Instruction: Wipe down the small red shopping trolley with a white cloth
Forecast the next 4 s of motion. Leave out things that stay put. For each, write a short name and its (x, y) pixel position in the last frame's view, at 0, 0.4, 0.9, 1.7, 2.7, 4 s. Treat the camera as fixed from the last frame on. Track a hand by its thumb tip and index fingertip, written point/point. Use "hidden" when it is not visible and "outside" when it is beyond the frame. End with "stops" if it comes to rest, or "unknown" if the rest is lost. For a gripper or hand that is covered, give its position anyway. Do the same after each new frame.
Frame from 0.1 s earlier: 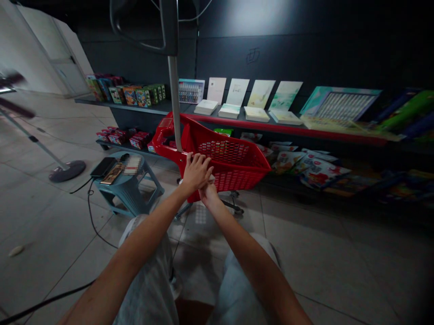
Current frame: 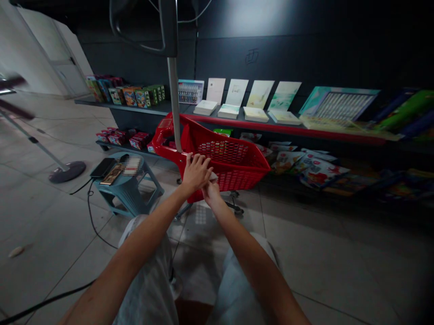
white cloth: (212, 177) (211, 182) (235, 158) (211, 160) (228, 167) (229, 169)
left hand: (212, 168)/(211, 160) (207, 170)/(211, 159) (208, 173)/(210, 160) (206, 175)/(207, 162) (203, 173)/(206, 160) (199, 169)/(199, 160)
right hand: (199, 178)/(203, 174) (204, 181)/(208, 178) (229, 167)/(228, 160) (214, 164)/(217, 157) (230, 171)/(232, 166) (236, 175)/(235, 168)

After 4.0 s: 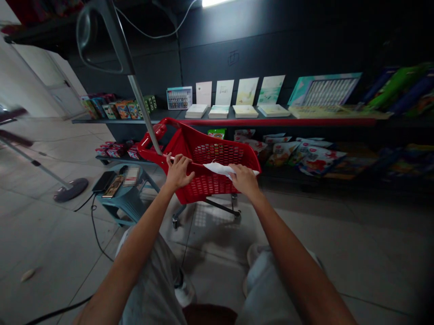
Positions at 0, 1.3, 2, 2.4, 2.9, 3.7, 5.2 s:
white cloth: (224, 169) (228, 178) (211, 179) (203, 180) (206, 175) (226, 174) (254, 161)
left hand: (194, 173)/(193, 164) (196, 183)/(196, 161) (196, 178)/(190, 164) (208, 187)/(207, 178) (207, 183)/(198, 169) (218, 185)/(219, 179) (219, 182)/(219, 181)
right hand: (230, 173)/(229, 167) (237, 184)/(235, 173) (222, 187)/(219, 176) (215, 189)/(211, 177) (217, 182)/(212, 173) (232, 176)/(227, 167) (261, 160)/(250, 159)

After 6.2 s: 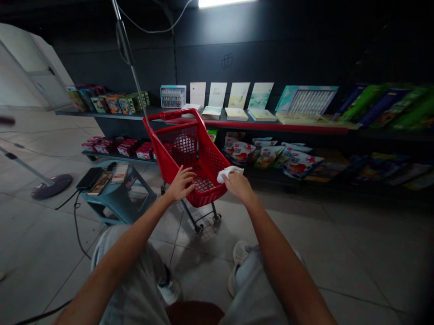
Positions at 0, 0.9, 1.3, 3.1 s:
small red shopping trolley: (189, 161) (192, 161) (195, 161) (201, 161)
white cloth: (229, 172) hidden hidden (210, 187)
left hand: (196, 185)/(195, 187) (200, 198)/(196, 197) (197, 199)/(191, 196) (197, 198)/(191, 194)

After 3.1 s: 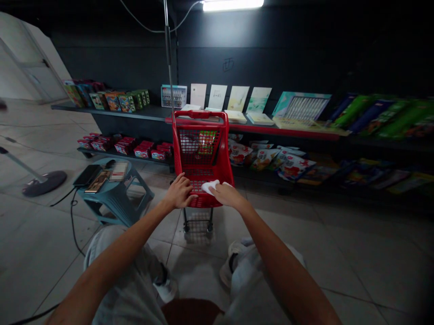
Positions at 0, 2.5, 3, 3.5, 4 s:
white cloth: (210, 187) (195, 197) (233, 194) (221, 183) (217, 189)
left hand: (197, 197)/(191, 193) (194, 190)/(193, 191) (194, 192)/(193, 191) (193, 187)/(191, 191) (182, 177)/(183, 168)
right hand: (209, 187)/(214, 191) (198, 193)/(200, 191) (244, 190)/(239, 186) (215, 194)/(213, 186) (209, 199)/(208, 193)

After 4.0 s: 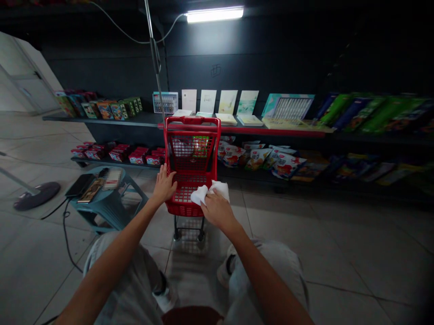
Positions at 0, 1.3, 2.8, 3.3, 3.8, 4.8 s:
small red shopping trolley: (191, 167) (194, 186) (192, 193) (194, 190) stops
white cloth: (210, 192) (210, 224) (191, 153) (197, 169) (192, 177) (192, 168)
left hand: (175, 182)/(176, 173) (174, 172)/(173, 170) (173, 181)/(172, 177) (176, 181)/(174, 177) (178, 182)/(175, 178) (180, 182)/(177, 179)
right hand: (201, 202)/(201, 196) (201, 219)/(206, 222) (201, 148)/(199, 147) (198, 179)/(192, 173) (197, 162)/(198, 162) (199, 174)/(201, 162)

